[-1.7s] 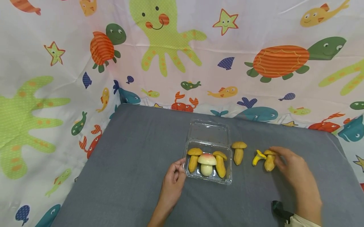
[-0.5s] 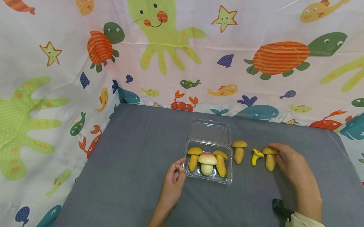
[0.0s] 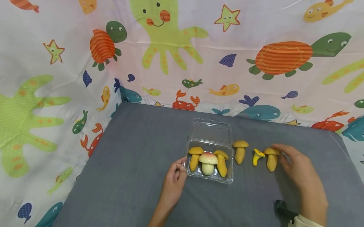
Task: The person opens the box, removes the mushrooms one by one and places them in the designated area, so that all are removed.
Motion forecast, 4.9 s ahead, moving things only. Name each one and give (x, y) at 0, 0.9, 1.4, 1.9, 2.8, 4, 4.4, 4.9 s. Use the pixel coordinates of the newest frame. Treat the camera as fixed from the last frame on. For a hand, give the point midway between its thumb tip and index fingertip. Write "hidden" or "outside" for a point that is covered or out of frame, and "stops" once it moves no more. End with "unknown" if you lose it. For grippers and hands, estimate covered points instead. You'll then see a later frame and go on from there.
right hand: (278, 151) (284, 148) (286, 143) (271, 142) (219, 155) (208, 160) stops

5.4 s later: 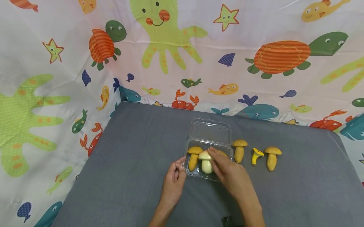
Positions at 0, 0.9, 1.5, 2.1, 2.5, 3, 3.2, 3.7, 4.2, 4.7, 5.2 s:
white toy mushroom with reddish cap: (207, 161) (231, 153) (245, 157) (242, 167) (242, 170) (242, 171) (242, 172) (242, 174) stops
right hand: (211, 156) (237, 151) (251, 153) (245, 161) (245, 165) (245, 167) (245, 168) (245, 172) (244, 173) (243, 173) (243, 169)

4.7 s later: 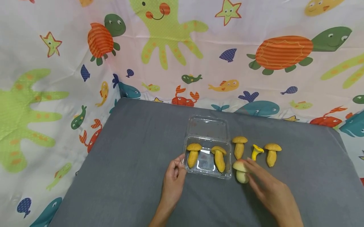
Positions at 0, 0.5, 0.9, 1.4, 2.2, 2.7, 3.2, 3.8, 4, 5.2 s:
right hand: (243, 169) (244, 166) (236, 157) (224, 149) (207, 146) (196, 147) stops

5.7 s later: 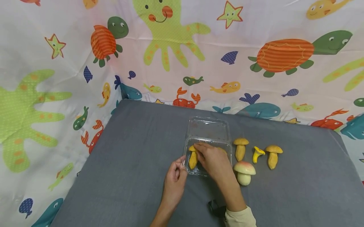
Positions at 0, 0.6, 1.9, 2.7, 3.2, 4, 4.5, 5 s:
small yellow-brown toy mushroom: (193, 156) (195, 155) (215, 151) (231, 151) (247, 153) (260, 159) (263, 166) (262, 170)
right hand: (197, 149) (198, 149) (218, 144) (235, 144) (250, 146) (262, 152) (265, 159) (263, 164)

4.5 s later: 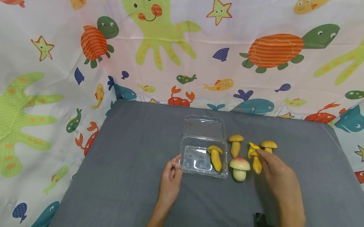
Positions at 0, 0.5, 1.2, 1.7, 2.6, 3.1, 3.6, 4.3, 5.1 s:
small yellow-brown toy mushroom: (257, 162) (257, 166) (257, 169) (257, 172) stops
right hand: (259, 155) (258, 160) (256, 161) (256, 162) (257, 165) (263, 160) (250, 149) (226, 148) (215, 149)

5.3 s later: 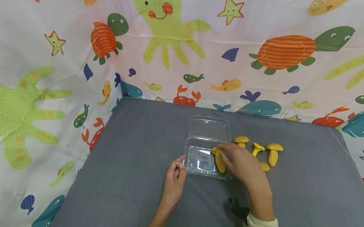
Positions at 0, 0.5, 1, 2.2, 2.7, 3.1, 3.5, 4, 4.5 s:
yellow-brown toy mushroom with curved stem: (220, 160) (220, 160) (218, 163) (218, 164) (218, 161) (218, 157) (223, 155) (231, 153) (245, 154)
right hand: (220, 149) (218, 149) (217, 152) (217, 152) (217, 150) (219, 145) (224, 144) (233, 143) (248, 143)

